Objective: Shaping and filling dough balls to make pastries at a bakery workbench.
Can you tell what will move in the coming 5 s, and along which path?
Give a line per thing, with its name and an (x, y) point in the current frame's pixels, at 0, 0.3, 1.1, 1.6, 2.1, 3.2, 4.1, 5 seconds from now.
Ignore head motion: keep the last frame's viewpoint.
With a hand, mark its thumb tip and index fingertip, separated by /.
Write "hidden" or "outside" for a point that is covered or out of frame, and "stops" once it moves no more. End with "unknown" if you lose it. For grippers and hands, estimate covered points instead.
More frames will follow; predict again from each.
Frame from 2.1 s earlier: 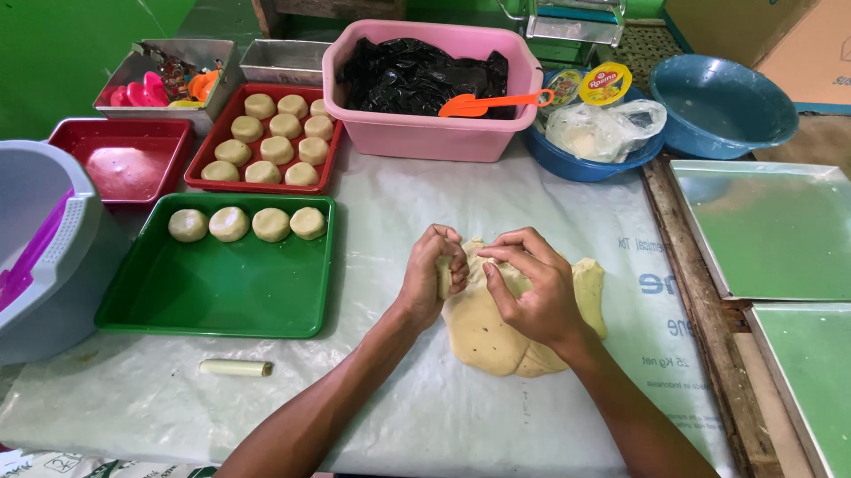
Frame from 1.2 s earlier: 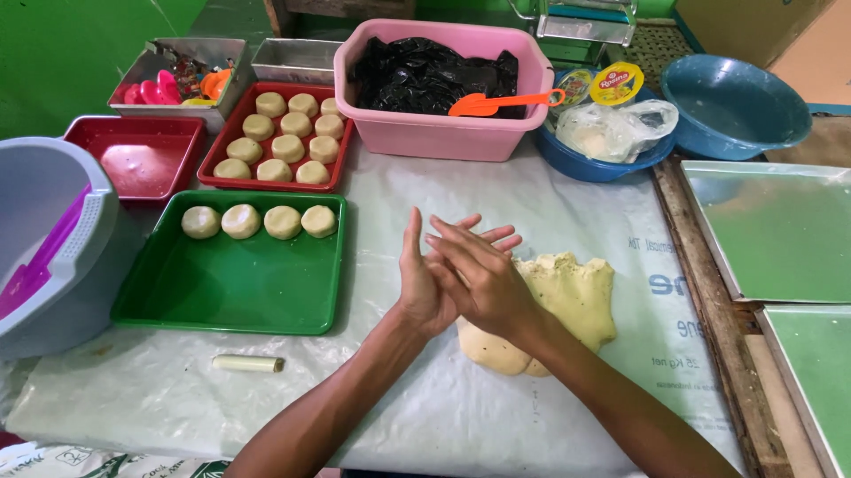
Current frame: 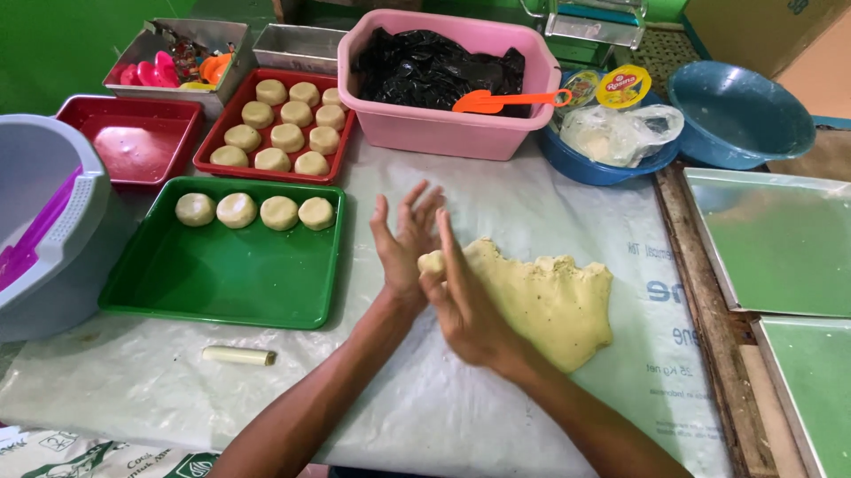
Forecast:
small pale dough ball: (432, 264) (482, 281) (512, 280) (453, 263) (484, 276) (504, 278) (529, 290) (514, 286)
left hand: (377, 200)/(428, 176) (487, 257)/(468, 194) (495, 289)/(490, 196) unknown
right hand: (431, 273)/(439, 214) (482, 248)/(489, 186) (517, 262)/(530, 179) (455, 274)/(446, 221) (455, 274)/(450, 222) (573, 237)/(513, 174) (591, 240)/(543, 171) (527, 245)/(511, 187)

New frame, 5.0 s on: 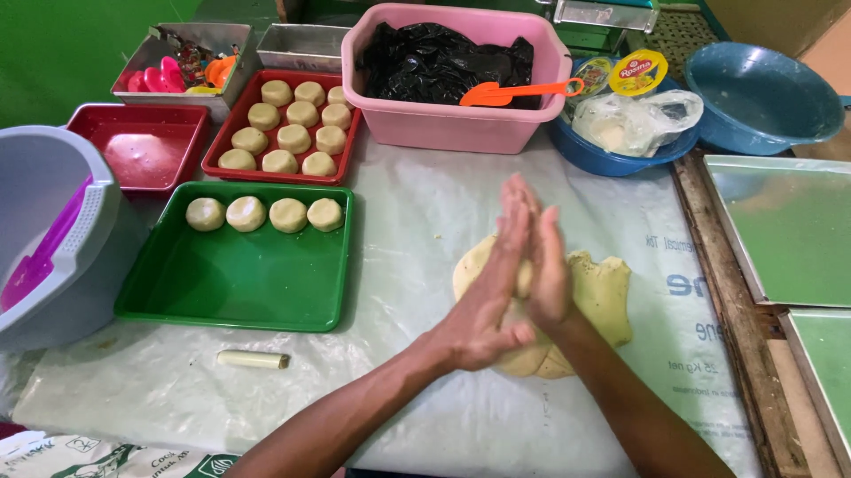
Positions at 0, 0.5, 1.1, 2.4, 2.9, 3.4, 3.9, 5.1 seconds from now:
small pale dough ball: (523, 278) (491, 258) (460, 261) (542, 263) (493, 237) (502, 258) (503, 266) (511, 261)
left hand: (533, 335)/(522, 200) (504, 251)/(461, 166) (449, 214)/(427, 148) (552, 277)/(544, 234) (505, 229)/(504, 227) (510, 254)/(485, 196) (508, 258)/(483, 197) (510, 247)/(482, 204)
right hand: (535, 235)/(518, 176) (524, 250)/(508, 174) (479, 257)/(466, 212) (617, 202)/(573, 173) (474, 257)/(484, 193) (469, 274)/(472, 242) (467, 281)/(471, 254) (472, 264)/(484, 252)

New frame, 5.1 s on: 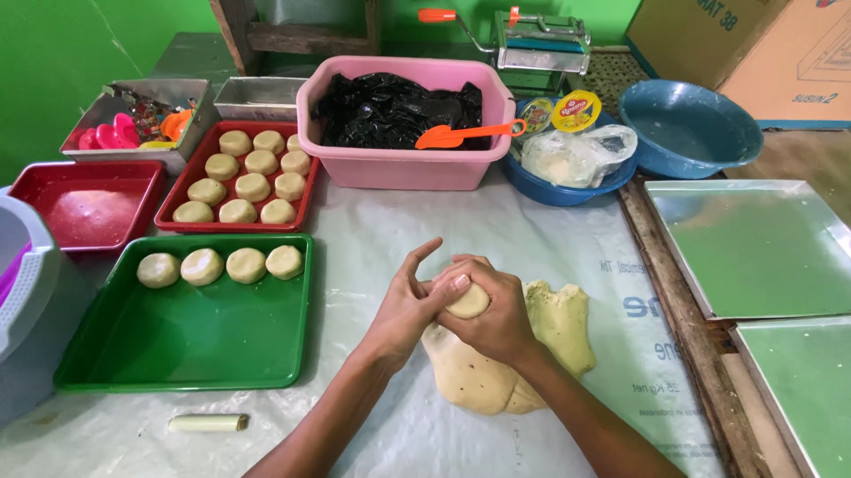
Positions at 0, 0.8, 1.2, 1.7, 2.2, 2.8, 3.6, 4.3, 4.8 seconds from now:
small pale dough ball: (465, 297) (435, 287) (431, 288) (426, 295) (430, 290) (427, 280) (458, 287) (464, 292) (455, 282)
left hand: (462, 284)/(436, 244) (481, 308)/(464, 263) (479, 306)/(464, 293) (470, 308)/(460, 294) (473, 311)/(463, 292) (471, 295)/(456, 278) (462, 287)/(439, 237) (475, 298)/(439, 237) (463, 285)/(430, 232)
right hand: (427, 303)/(437, 291) (433, 299)/(430, 266) (451, 290)/(422, 266) (424, 303)/(407, 282) (431, 294)/(412, 276) (438, 299)/(429, 247) (432, 306)/(433, 253) (431, 302)/(438, 283) (436, 303)/(439, 267)

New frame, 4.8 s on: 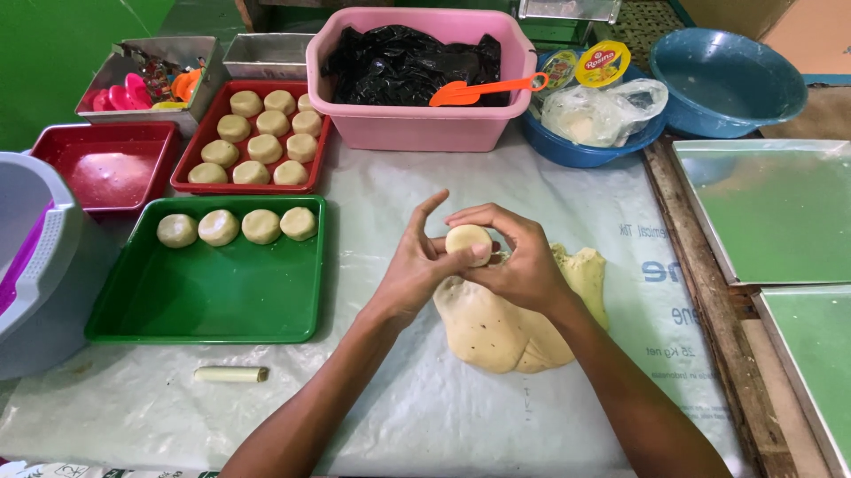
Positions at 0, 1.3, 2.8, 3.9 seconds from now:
small pale dough ball: (468, 246) (478, 251) (469, 251) (467, 226)
left hand: (476, 249)/(443, 195) (485, 260)/(454, 202) (475, 243)/(446, 204) (447, 211)/(474, 223)
right hand: (448, 266)/(452, 229) (446, 273)/(450, 244) (447, 270)/(445, 233) (461, 254)/(458, 202)

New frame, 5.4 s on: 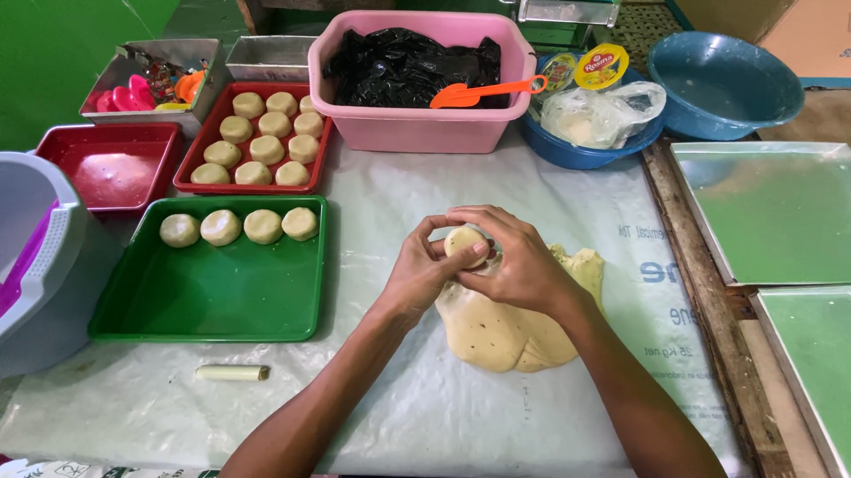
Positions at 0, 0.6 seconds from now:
left hand: (482, 248)/(463, 224) (476, 258)/(467, 247)
right hand: (455, 270)/(447, 224) (459, 283)/(439, 245)

